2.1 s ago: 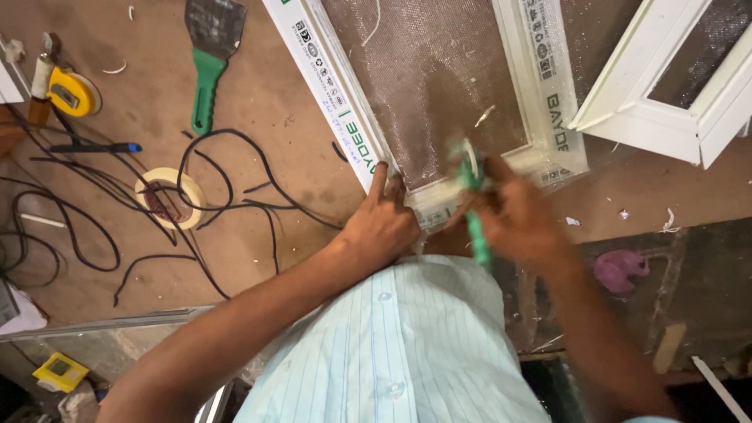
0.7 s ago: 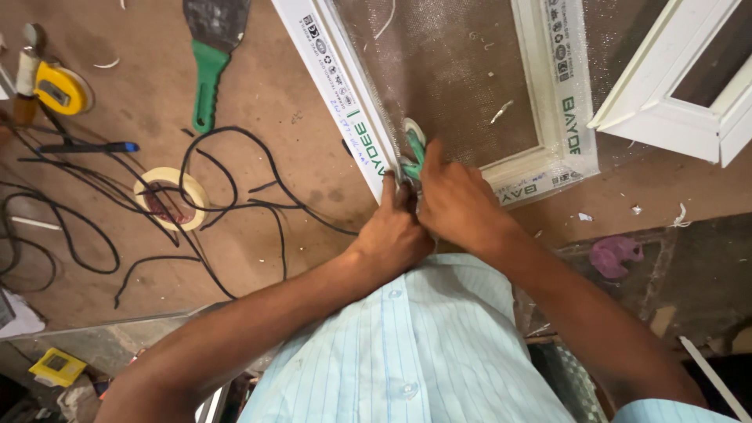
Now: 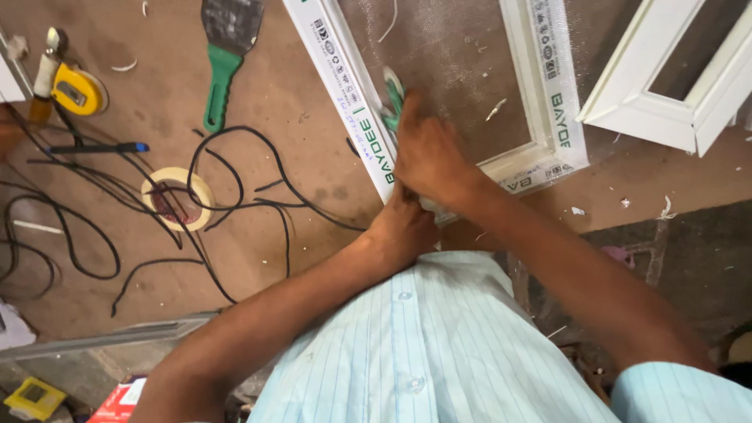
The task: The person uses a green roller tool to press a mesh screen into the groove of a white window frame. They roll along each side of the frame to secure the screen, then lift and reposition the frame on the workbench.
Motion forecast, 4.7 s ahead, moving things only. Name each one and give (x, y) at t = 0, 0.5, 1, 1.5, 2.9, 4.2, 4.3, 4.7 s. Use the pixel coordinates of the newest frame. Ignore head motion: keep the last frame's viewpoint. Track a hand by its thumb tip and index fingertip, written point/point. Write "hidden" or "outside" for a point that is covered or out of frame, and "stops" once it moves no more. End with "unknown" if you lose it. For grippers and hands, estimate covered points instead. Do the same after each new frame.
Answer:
green spline roller tool: (396, 112) (406, 136) (407, 135) (392, 101) (413, 161) (424, 201) (422, 205) (434, 210)
black rubber spline cord: (288, 184) (288, 184) (288, 184) (288, 184) (280, 213) (280, 188) stops
left hand: (424, 236)/(421, 228) (417, 236)/(411, 236) (401, 235)/(402, 234) (400, 245)/(407, 226) (345, 162)/(354, 156) (418, 161)/(427, 140) (414, 165)/(422, 149) (416, 170)/(422, 156)
right hand: (402, 146)/(411, 103) (406, 171)/(422, 126) (411, 182)/(426, 131) (406, 151)/(419, 96) (424, 185)/(434, 153) (427, 227)/(444, 200) (425, 225)/(441, 208) (432, 223)/(451, 209)

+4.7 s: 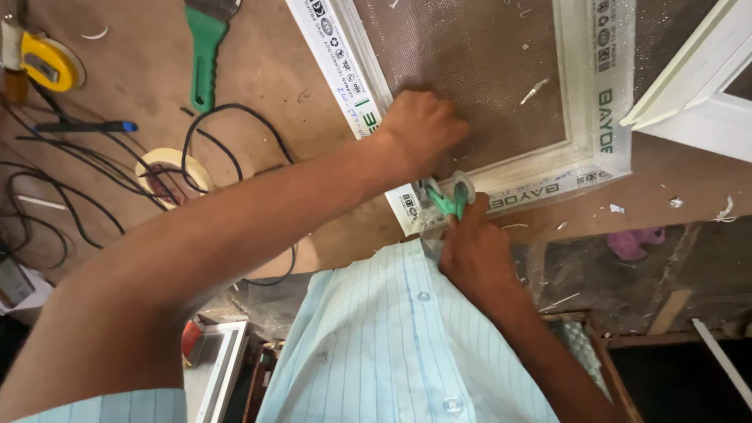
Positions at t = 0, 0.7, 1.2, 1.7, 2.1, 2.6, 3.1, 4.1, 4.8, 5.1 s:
green spline roller tool: (451, 206) (446, 205) (446, 206) (435, 201) (456, 209) (572, 214) (448, 221) (444, 209) (426, 198) (430, 195)
left hand: (434, 158)/(442, 142) (432, 161)/(445, 141) (430, 174)/(431, 163) (430, 168)/(432, 157) (431, 179)/(434, 156) (426, 169)/(435, 149) (421, 171)/(431, 150) (417, 165)/(414, 157) (412, 165)/(410, 158) (424, 157)/(423, 146)
right hand: (448, 221)/(471, 206) (447, 229)/(463, 206) (450, 232)/(464, 203) (437, 224)/(454, 199) (457, 234)/(470, 204) (564, 216)/(591, 200) (449, 236)/(465, 211) (442, 213)/(458, 188) (430, 220)/(446, 192) (434, 219)/(451, 192)

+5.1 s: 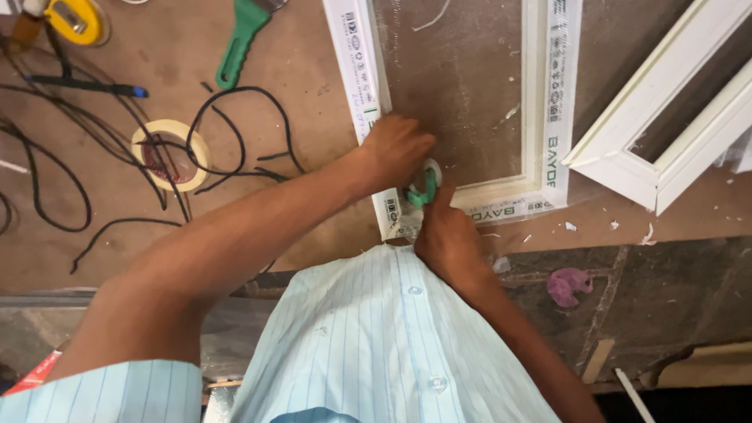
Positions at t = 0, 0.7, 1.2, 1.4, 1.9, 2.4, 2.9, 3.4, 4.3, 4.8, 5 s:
green spline roller tool: (424, 194) (435, 201) (438, 205) (438, 205) (439, 203) (438, 206) (430, 201) (418, 196) (409, 182) (414, 192) (411, 189)
black rubber spline cord: (293, 156) (294, 150) (293, 150) (293, 153) (293, 151) (293, 154) (295, 155) (293, 152) (297, 146) stops
left hand: (420, 162)/(420, 152) (423, 171)/(424, 154) (419, 174)/(420, 158) (418, 168)/(419, 160) (417, 177)/(425, 160) (415, 175)/(423, 162) (421, 180)/(429, 162) (415, 157)/(414, 150) (410, 152)/(409, 141) (419, 151)/(419, 138) (409, 158)/(417, 140)
right hand: (426, 216)/(443, 192) (427, 229)/(450, 199) (434, 219)/(454, 201) (435, 217)/(453, 203) (436, 223)/(456, 197) (429, 231)/(452, 205) (424, 235)/(446, 196) (420, 233)/(445, 188) (404, 206)/(427, 183) (417, 219)/(428, 196) (413, 218)/(430, 187)

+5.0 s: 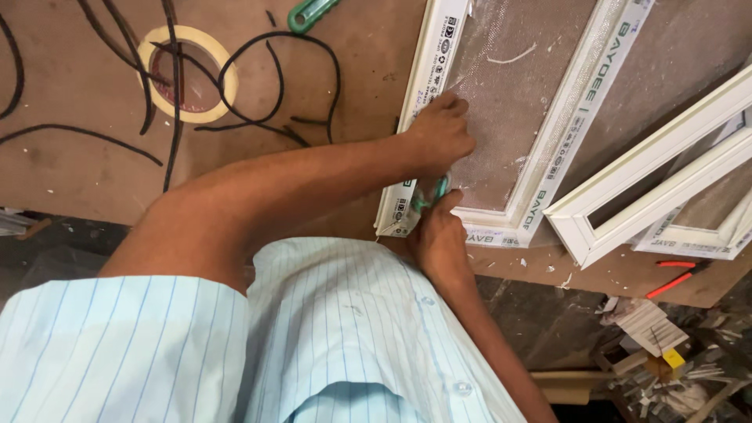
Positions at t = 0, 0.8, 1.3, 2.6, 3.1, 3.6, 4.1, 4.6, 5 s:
green spline roller tool: (432, 197) (425, 191) (427, 193) (412, 156) (403, 165) (399, 158) (404, 155) (401, 169) (399, 175)
black rubber spline cord: (330, 121) (331, 106) (334, 99) (303, 181) (307, 174) (307, 175) (310, 177) (309, 172) (308, 185)
left hand: (434, 169)/(446, 155) (435, 130)/(436, 125) (434, 125)/(438, 122) (408, 119)/(416, 109) (393, 123)/(413, 103) (393, 120)/(414, 103) (398, 120)/(417, 99) stops
right hand: (426, 225)/(451, 201) (418, 206)/(449, 187) (403, 215)/(451, 190) (404, 171)/(427, 159) (398, 180)/(417, 158) (389, 169)/(429, 150) (395, 169)/(430, 149) (393, 180)/(423, 165) (389, 180)/(416, 174)

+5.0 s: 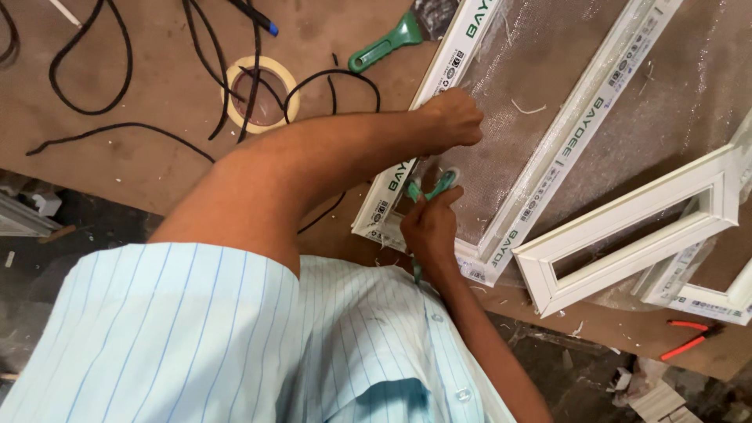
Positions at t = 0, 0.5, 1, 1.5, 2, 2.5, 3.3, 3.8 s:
green spline roller tool: (428, 195) (426, 183) (433, 172) (426, 185) (437, 167) (454, 203) (482, 285) (520, 276)
black rubber spline cord: (342, 199) (346, 193) (350, 192) (351, 192) (348, 185) (347, 188) (348, 201) (395, 184)
left hand: (429, 148)/(450, 137) (437, 144)/(451, 143) (449, 140)/(456, 140) (449, 141)/(455, 141) (432, 151)/(454, 130) (461, 123)/(442, 102) (378, 196)/(367, 190) (413, 212)/(407, 207)
right hand: (419, 198)/(443, 196) (409, 192)/(437, 191) (416, 183)/(455, 175) (410, 192)/(438, 191) (414, 182)/(452, 173) (445, 206)/(480, 197) (460, 281)/(519, 286) (513, 278)/(542, 272)

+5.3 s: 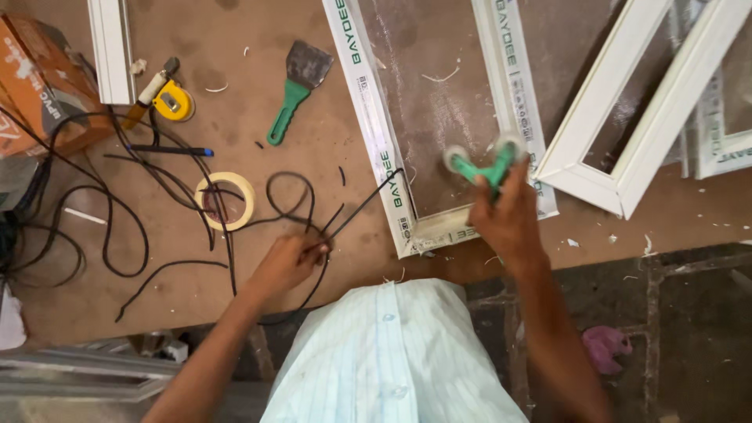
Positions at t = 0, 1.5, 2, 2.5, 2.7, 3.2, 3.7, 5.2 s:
green spline roller tool: (488, 176) (407, 130) (399, 102) (390, 68) (387, 55) (378, 11) outside outside
black rubber spline cord: (323, 244) (331, 212) stops
left hand: (325, 249)/(326, 248) (389, 132)/(377, 81) (385, 134)/(376, 85) (389, 139)/(373, 80) (389, 140)/(371, 83) (388, 139)/(375, 85) (387, 138)/(374, 86) (380, 129)/(370, 81)
right hand: (482, 179)/(510, 156) (411, 156)/(425, 120) (401, 128)/(418, 94) (387, 94)/(412, 53) (384, 89)/(410, 34) (378, 47)/outside (376, 15)/outside outside

